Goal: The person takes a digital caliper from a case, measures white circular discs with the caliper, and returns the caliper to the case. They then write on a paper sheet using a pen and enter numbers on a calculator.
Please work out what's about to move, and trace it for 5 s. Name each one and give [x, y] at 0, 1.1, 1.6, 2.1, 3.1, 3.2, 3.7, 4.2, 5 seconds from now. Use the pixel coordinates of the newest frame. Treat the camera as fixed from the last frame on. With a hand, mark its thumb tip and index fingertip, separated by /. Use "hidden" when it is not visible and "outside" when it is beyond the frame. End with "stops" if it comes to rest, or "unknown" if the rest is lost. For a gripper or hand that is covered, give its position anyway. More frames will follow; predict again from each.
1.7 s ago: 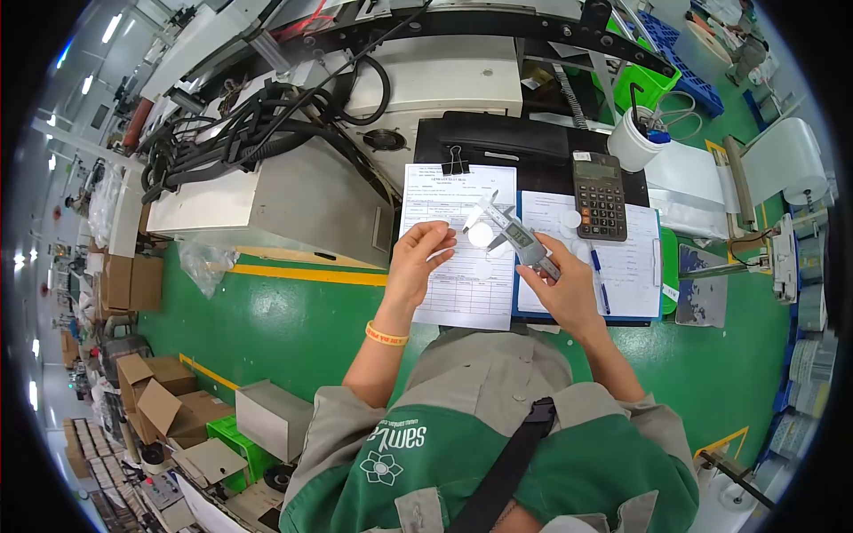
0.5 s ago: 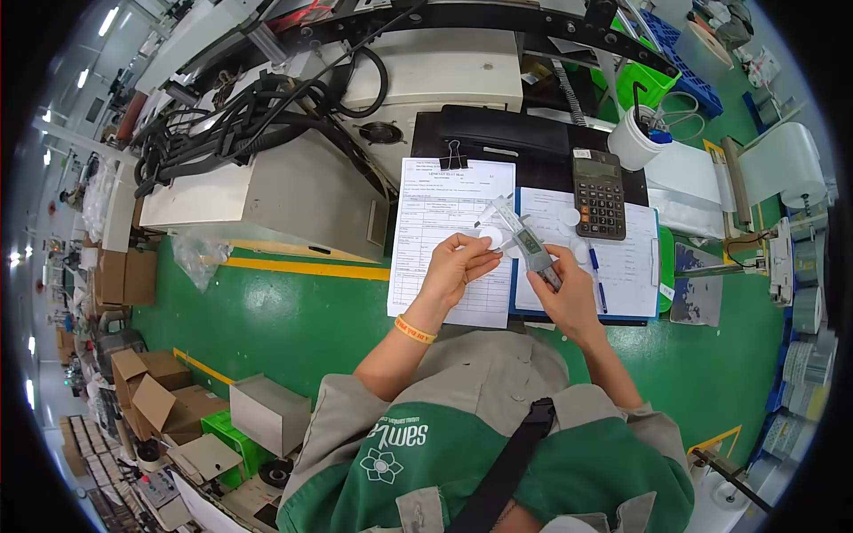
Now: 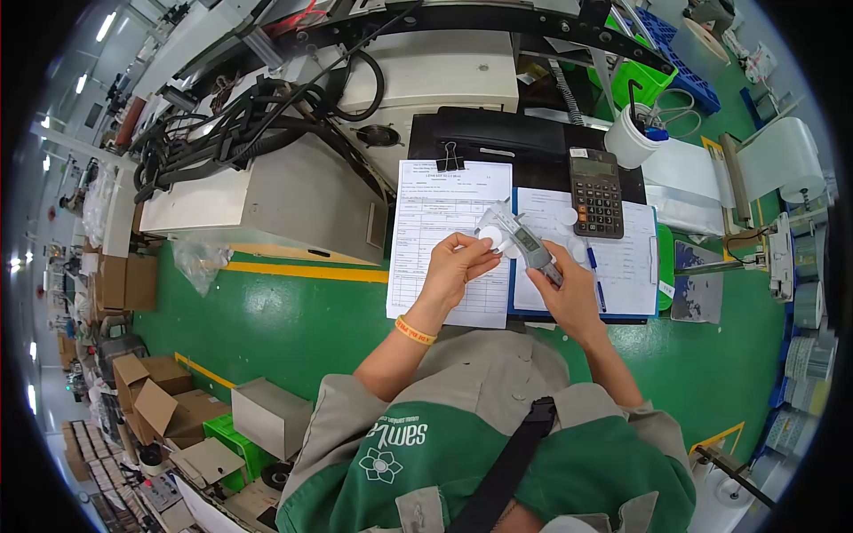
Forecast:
digital caliper: [524, 240] [542, 244] [523, 250] [522, 247] [541, 245] [538, 240] [534, 189] [491, 132] hidden
blue pen: [596, 277] [596, 277] [596, 277] [596, 277] [596, 277] [596, 277] [596, 277] [596, 277] [589, 231]
white circular disc: [489, 237] hidden [485, 248] [488, 245] [509, 242] stops
left hand: [486, 241]/[481, 245] [482, 274]/[472, 265] [483, 251]/[476, 252] [487, 248]/[478, 251] [515, 262]/[490, 225] [518, 254]/[496, 218] [494, 153]/[495, 108] [478, 122]/[491, 105] [473, 155]/[489, 113]
right hand: [531, 272]/[543, 242] [545, 271]/[559, 255] [530, 284]/[540, 259] [530, 279]/[540, 249] [545, 274]/[561, 254] [543, 275]/[557, 248] [553, 223]/[559, 188] [507, 143]/[510, 129] [603, 259]/[593, 251]

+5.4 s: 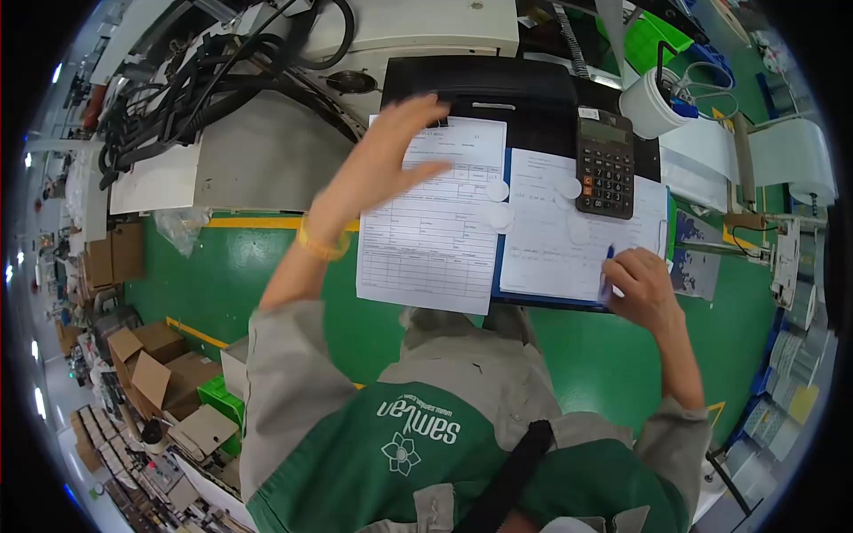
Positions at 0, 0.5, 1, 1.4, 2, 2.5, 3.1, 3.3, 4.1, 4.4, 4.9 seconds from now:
digital caliper: hidden hidden hidden hidden hidden hidden [454, 83] [448, 81] [445, 79] [518, 122] [550, 210]
black caliper case: [488, 87] [488, 87] [488, 87] [488, 87] [488, 87] [488, 87] [492, 71] [486, 66] [493, 64] [489, 87] [489, 87]
blue pen: [608, 273] [423, 286] [449, 295] [455, 300] [465, 308] [527, 250] [510, 221] stops
left hand: [441, 167]/[445, 110] [399, 300]/[417, 280] [418, 301]/[439, 279] [425, 300]/[445, 276] [421, 292]/[443, 272] [382, 189]/[385, 165] [455, 59]/[467, 43] [456, 52]/[469, 36] [457, 48]/[467, 35] [447, 74]/[447, 63] [491, 192]/[491, 180]
right hand: [607, 277]/[606, 272] [450, 275]/[453, 270] [455, 277]/[461, 275] [452, 273]/[457, 272] [454, 277]/[459, 273] [545, 234]/[537, 205] [499, 99]/[490, 84] [481, 83]/[480, 75] [480, 84]/[483, 73] [543, 167]/[548, 128] [541, 238]/[557, 236]

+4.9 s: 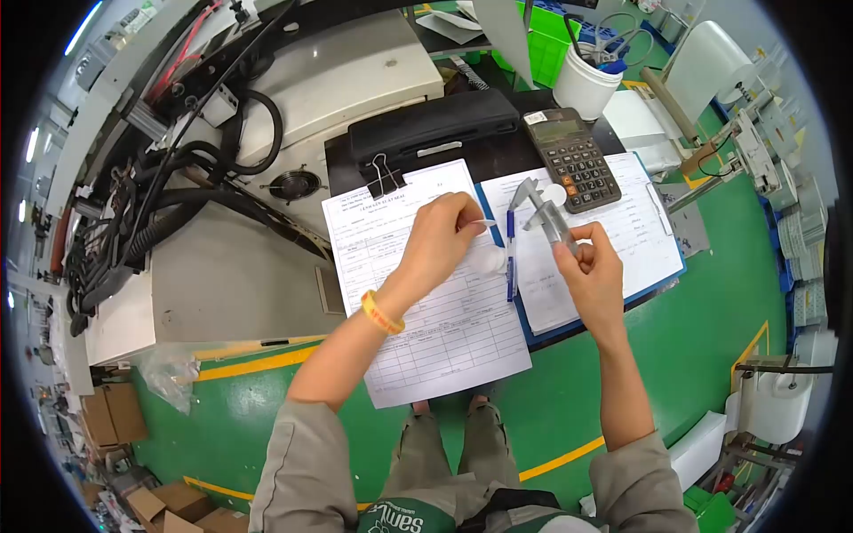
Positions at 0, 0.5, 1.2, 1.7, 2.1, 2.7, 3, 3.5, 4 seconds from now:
digital caliper: [549, 219] [512, 221] [507, 213] [464, 168] [412, 133] [380, 134] [377, 148] hidden hidden
black caliper case: [433, 131] [433, 131] [433, 131] [438, 125] [420, 115] [408, 109] [424, 121] [420, 146] [420, 146]
blue pen: [510, 255] [510, 255] [510, 255] [510, 255] [510, 255] [510, 255] [510, 255] [513, 279] [536, 350]
white circular disc: [484, 224] [466, 231] [472, 235] stops
left hand: [479, 231]/[473, 218] [468, 238]/[455, 236] [394, 201]/[383, 175] [396, 154]/[402, 104] [374, 131]/[384, 97] [368, 112]/[383, 85] [374, 135]/[388, 102] [385, 149]/[379, 127] [453, 391]/[466, 360]
right hand: [554, 251]/[567, 242] [521, 260]/[536, 227] [513, 245]/[531, 222] [484, 196]/[493, 164] [428, 148]/[431, 126] [394, 143]/[389, 121] [398, 148]/[397, 137] [531, 235]/[515, 232] [484, 340]/[485, 328]

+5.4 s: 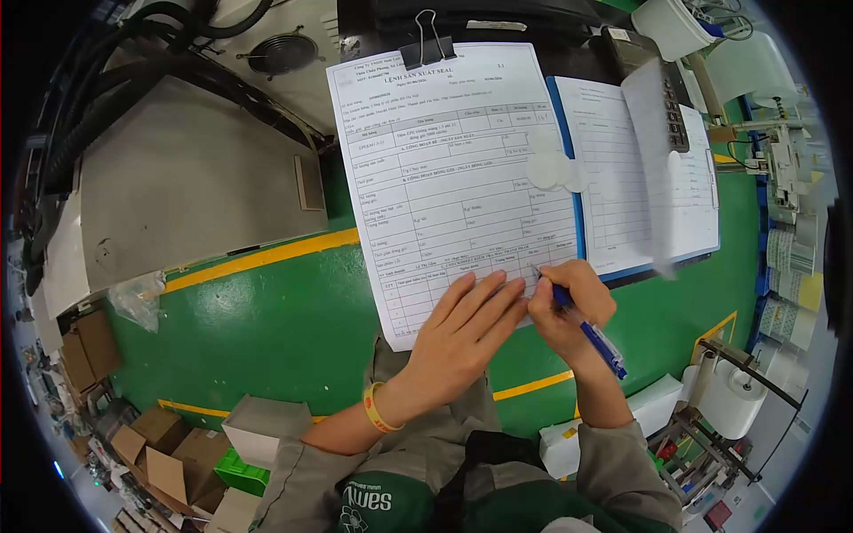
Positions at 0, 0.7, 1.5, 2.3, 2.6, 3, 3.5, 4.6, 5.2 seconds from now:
blue pen: [584, 325] [604, 313] [602, 315] [619, 306] [614, 311] stops
left hand: [499, 329]/[517, 304] [528, 323]/[553, 279] stops
right hand: [540, 280]/[545, 272] [562, 274]/[569, 265] [564, 271]/[571, 264] [573, 270]/[580, 263] [571, 270]/[576, 266] [570, 271]/[574, 269] [569, 270]/[575, 265] stops

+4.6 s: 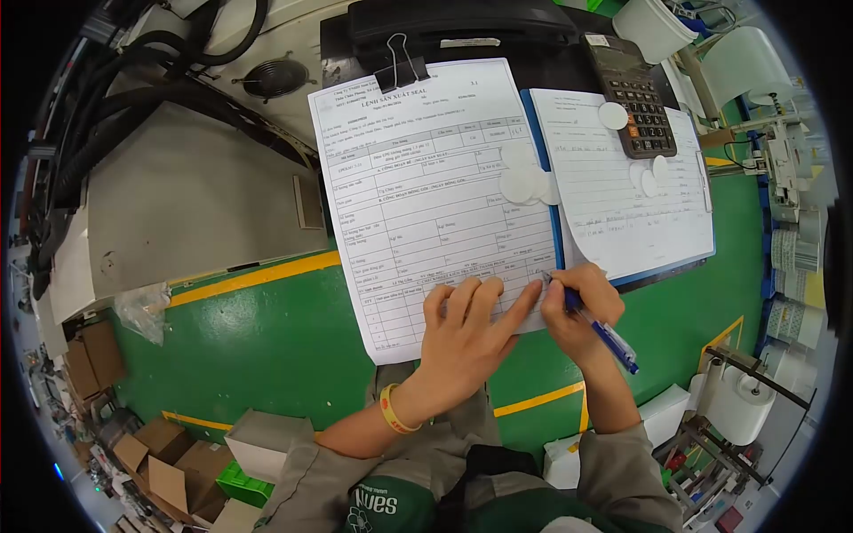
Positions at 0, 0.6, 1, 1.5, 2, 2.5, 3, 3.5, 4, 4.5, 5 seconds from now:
blue pen: [594, 325] [596, 325] [596, 326] [597, 326] [606, 322] [602, 324] [605, 324] [532, 325] [494, 352] stops
left hand: [508, 334]/[539, 289] [509, 334]/[539, 290] [510, 335]/[540, 290] [508, 335]/[540, 290] [508, 336]/[538, 290] [507, 337]/[538, 292] [509, 338]/[535, 291] [446, 358]/[457, 319] [444, 356]/[441, 335] stops
right hand: [553, 283]/[558, 276] [555, 284]/[559, 275] [555, 284]/[558, 277] [556, 284]/[559, 277] [563, 282]/[567, 275] [561, 283]/[565, 276] [564, 282]/[566, 277] [477, 292]/[481, 280] [448, 310]/[450, 301] [451, 310]/[453, 302] [457, 309]/[457, 303]

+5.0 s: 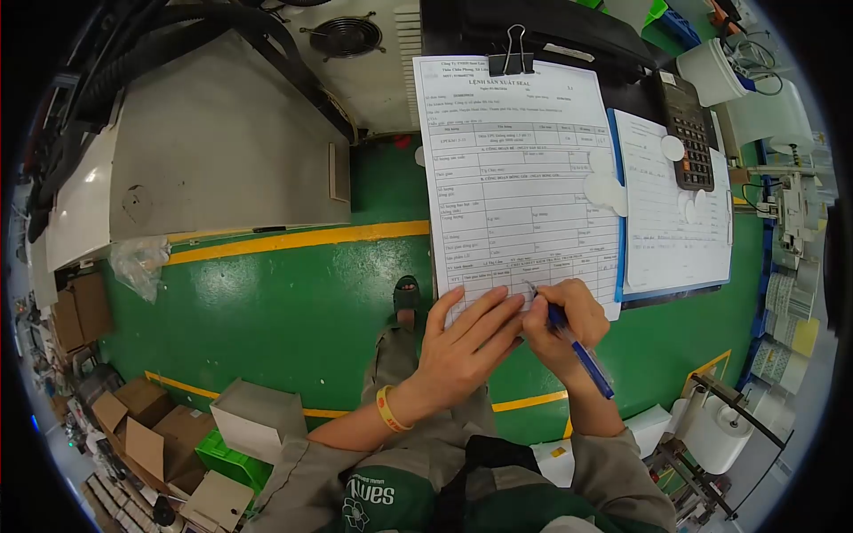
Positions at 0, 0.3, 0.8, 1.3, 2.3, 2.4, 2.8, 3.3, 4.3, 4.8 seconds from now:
blue pen: [574, 344] [575, 344] [580, 341] [577, 342] [580, 343] [580, 341] [585, 339] [589, 317] [597, 323] [583, 320]
left hand: [509, 341]/[515, 319] [509, 341]/[516, 316] [509, 340]/[518, 315] [508, 338]/[517, 316] [508, 339]/[517, 315] [508, 340]/[517, 315] [509, 338]/[518, 315] [512, 339]/[520, 315] [473, 354]/[474, 329] unknown
right hand: [538, 298]/[543, 292] [540, 296]/[545, 292] [540, 298]/[546, 291] [537, 299]/[541, 291] [541, 300]/[543, 293] [540, 297]/[544, 291] [540, 295]/[545, 288] [542, 272]/[549, 267] [555, 280]/[558, 279] unknown

